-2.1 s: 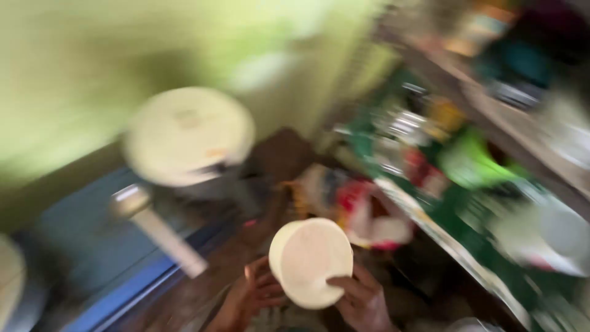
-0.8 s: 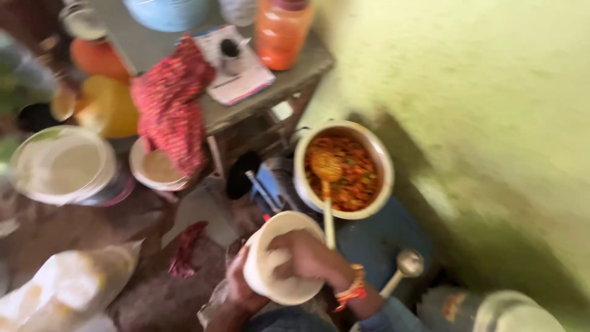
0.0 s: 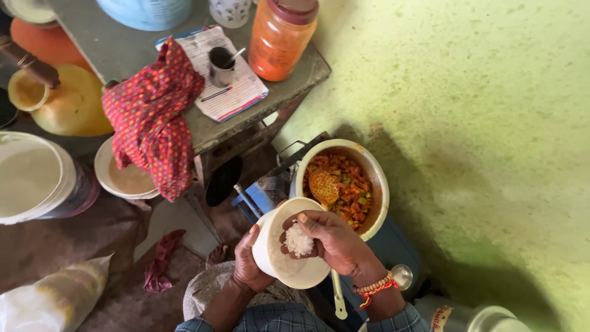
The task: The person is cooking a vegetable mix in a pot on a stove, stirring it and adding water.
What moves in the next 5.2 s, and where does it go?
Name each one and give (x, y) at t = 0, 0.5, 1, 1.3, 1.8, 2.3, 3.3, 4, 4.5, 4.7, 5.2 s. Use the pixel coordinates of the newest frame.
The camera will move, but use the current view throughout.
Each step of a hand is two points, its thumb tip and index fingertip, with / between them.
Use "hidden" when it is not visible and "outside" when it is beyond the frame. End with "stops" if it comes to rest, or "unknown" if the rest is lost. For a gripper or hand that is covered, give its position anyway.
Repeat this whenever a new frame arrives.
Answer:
white plastic salt tub: (293, 243) (282, 231) (278, 229) (265, 226) (254, 225) (251, 225) (254, 225) (256, 226) (270, 232) (274, 234) (289, 232)
left hand: (253, 226)/(285, 209) (240, 215)/(274, 210) (235, 210)/(268, 206) (222, 211)/(250, 202) (208, 215)/(240, 205) (206, 214)/(238, 205) (208, 213)/(241, 204) (211, 213)/(241, 205) (231, 216)/(261, 209) (239, 218)/(268, 208) (253, 213)/(283, 211)
right hand: (302, 219)/(288, 225) (363, 195)/(348, 199) (391, 191)/(382, 186) (381, 179)/(378, 172) (357, 155)/(354, 148) (366, 182)/(361, 176) (378, 178)/(370, 172) (387, 165)/(382, 158) (281, 231)/(278, 220) (261, 258)/(269, 241) (283, 248)/(278, 231)

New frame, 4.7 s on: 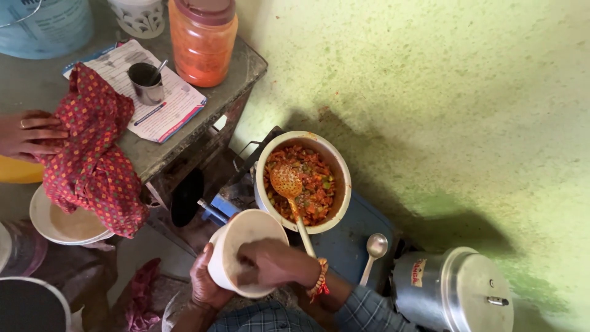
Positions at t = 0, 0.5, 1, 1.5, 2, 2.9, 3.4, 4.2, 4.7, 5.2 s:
white plastic salt tub: (248, 253) (264, 247) (280, 232) (273, 232) (267, 227) (221, 218) (222, 221) (283, 263) (388, 329) outside
left hand: (208, 245)/(238, 227) (223, 235)/(254, 226) (240, 217)/(271, 210) (235, 220)/(262, 208) (224, 218)/(252, 207) (172, 220)/(202, 200) (174, 219)/(205, 202) (239, 246)/(265, 241) unknown
right hand: (238, 281)/(244, 261) (258, 266)/(250, 250) (269, 232)/(267, 217) (261, 259)/(256, 242) (268, 240)/(260, 230) (331, 161)/(326, 155) (359, 157)/(351, 152) (317, 272)/(306, 259) outside outside

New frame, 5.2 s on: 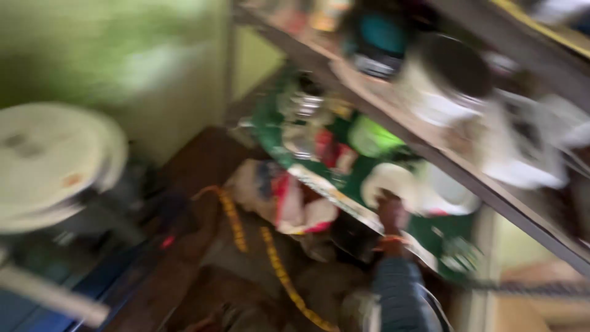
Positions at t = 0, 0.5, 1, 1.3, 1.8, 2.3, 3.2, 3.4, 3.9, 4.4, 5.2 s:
right hand: (362, 201)/(360, 194) (236, 260)/(228, 263) (53, 295)/(79, 283) (68, 305)/(97, 299) outside outside/(66, 331) (48, 319)/(55, 317) (44, 325)/(56, 323) (39, 330)/(44, 327) (41, 331)/(42, 325) outside/(46, 322)

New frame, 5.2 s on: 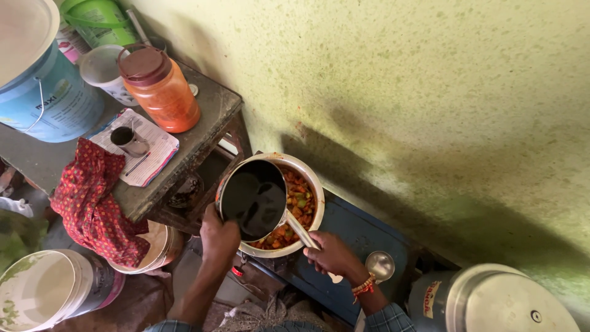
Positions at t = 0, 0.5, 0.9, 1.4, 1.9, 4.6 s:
long metal slotted skimmer: (295, 224) (295, 225) (297, 226) (295, 225) (290, 218) (333, 206)
black enamel bowl: (252, 199) (256, 185) (260, 184) (263, 180) (247, 158) (69, 164)
left hand: (230, 220)/(224, 203) (232, 206)/(226, 184) (235, 203)/(227, 179) (239, 200)/(228, 171) (229, 175)/(214, 148) (86, 189)/(84, 199)
right hand: (307, 252)/(305, 238) (307, 253)/(305, 239) (309, 253)/(308, 237) (307, 252)/(305, 236) (314, 256)/(311, 240) (369, 281)/(361, 244)

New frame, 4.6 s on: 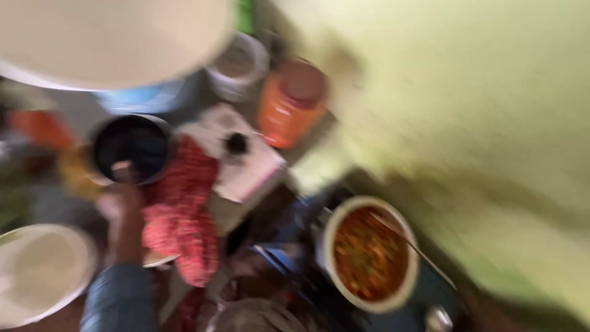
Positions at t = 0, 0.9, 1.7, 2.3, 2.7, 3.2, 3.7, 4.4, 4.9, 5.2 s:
long metal slotted skimmer: (410, 244) (399, 281) (395, 284) (417, 235) (429, 224) (409, 276) (384, 268) (426, 260) (406, 285) (378, 282)
black enamel bowl: (131, 150) (164, 168) stops
left hand: (133, 178)/(123, 187) (241, 219)/(216, 215) (228, 216)/(205, 216) (241, 206)/(216, 203) (241, 212)/(217, 213) (240, 216)/(216, 217) (236, 216)/(212, 218) (238, 210)/(215, 212) (241, 212)/(220, 214) (245, 214)/(224, 214)
right hand: (450, 324)/(444, 287) (426, 301)/(417, 295) (429, 330)/outside (481, 272)/(459, 244) (464, 240)/(464, 235) (424, 290)/(422, 297) (410, 306)/(394, 304) (466, 301)/(462, 297) (434, 294)/(440, 305) (396, 304)/(398, 315)

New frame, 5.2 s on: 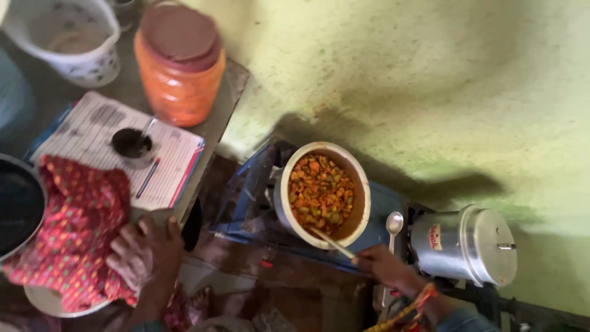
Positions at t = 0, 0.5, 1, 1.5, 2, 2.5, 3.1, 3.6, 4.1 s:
long metal slotted skimmer: (336, 244) (323, 237) (353, 243) (350, 206) (371, 173) (344, 234) (337, 236) (352, 222) (331, 193)
left hand: (174, 220)/(147, 228) (164, 225)/(138, 240) (163, 218)/(135, 229) (161, 219)/(132, 226) (159, 220)/(130, 229) (156, 222)/(131, 232) (158, 214)/(130, 222) (153, 216)/(126, 219) (158, 222)/(130, 224)
right hand: (356, 260)/(360, 269) (342, 257)/(328, 263) (386, 274)/(366, 277) (408, 234)/(390, 214) (406, 180)/(404, 175) (364, 246)/(360, 252) (358, 268)/(345, 274) (390, 253)/(394, 248) (381, 202)/(361, 186)

